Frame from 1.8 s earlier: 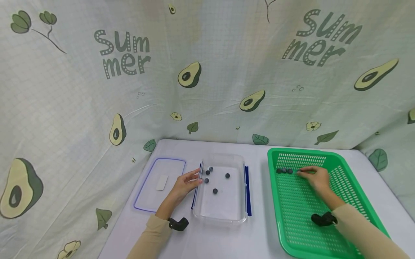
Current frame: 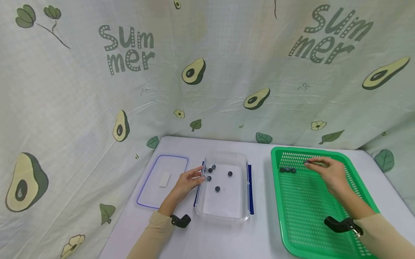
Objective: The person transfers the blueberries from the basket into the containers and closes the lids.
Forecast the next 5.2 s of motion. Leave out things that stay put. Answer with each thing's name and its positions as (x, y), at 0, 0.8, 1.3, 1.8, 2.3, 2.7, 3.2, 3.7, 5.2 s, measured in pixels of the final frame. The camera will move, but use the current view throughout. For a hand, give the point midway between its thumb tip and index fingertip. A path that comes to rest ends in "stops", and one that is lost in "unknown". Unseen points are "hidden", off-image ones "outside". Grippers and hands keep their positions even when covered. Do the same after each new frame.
blueberry: (306, 162) (287, 159) (270, 157) (256, 158) (242, 159) (231, 161) (218, 165) (209, 170) (207, 195)
right hand: (310, 164) (291, 162) (275, 160) (260, 160) (246, 161) (234, 163) (220, 168) (214, 172) (209, 176)

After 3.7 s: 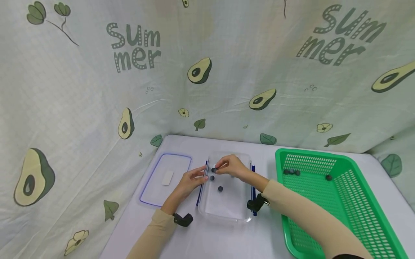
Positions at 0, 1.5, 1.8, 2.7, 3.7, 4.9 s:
blueberry: (213, 170) (212, 196) stops
right hand: (217, 172) (213, 176) (215, 173) (236, 170) (276, 162) (303, 170)

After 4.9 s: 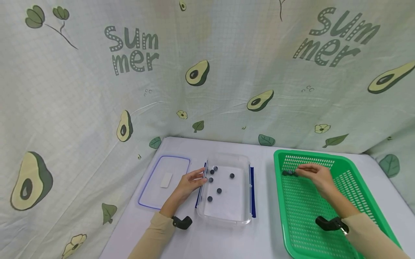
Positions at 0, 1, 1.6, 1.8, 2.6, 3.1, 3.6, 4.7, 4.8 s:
blueberry: (296, 173) (296, 173) (296, 173) (295, 173) (298, 173) (303, 170) (304, 165) (285, 160) (283, 159)
right hand: (301, 171) (306, 173) (302, 174) (301, 174) (303, 175) (308, 172) (311, 167) (291, 162) (288, 161)

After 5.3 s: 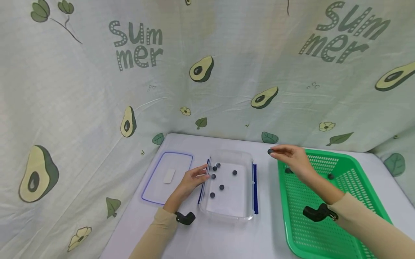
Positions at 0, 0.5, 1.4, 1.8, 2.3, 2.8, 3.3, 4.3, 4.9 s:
blueberry: (270, 151) (255, 148) (234, 149) (228, 148) (225, 152) (221, 157) (217, 163) (214, 168) (214, 172)
right hand: (274, 153) (258, 150) (237, 150) (231, 151) (227, 153) (223, 158) (220, 164) (219, 169) (221, 160)

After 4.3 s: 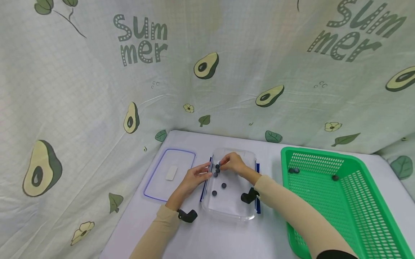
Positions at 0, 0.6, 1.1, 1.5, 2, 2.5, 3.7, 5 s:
right hand: (222, 168) (224, 159) (229, 151) (240, 147) (263, 144) (283, 148) (305, 165) (304, 171)

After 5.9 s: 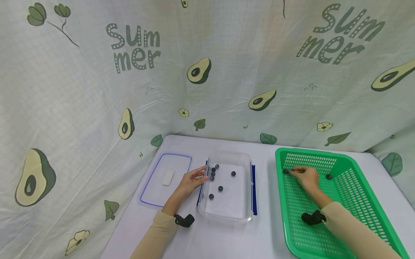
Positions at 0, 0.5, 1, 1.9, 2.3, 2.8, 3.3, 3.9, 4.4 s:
blueberry: (291, 172) (291, 172) (293, 172) (296, 168) (294, 165) (292, 161) (282, 155) (268, 150) (254, 149)
right hand: (297, 173) (296, 174) (298, 174) (301, 168) (300, 165) (296, 162) (286, 156) (272, 151) (257, 151)

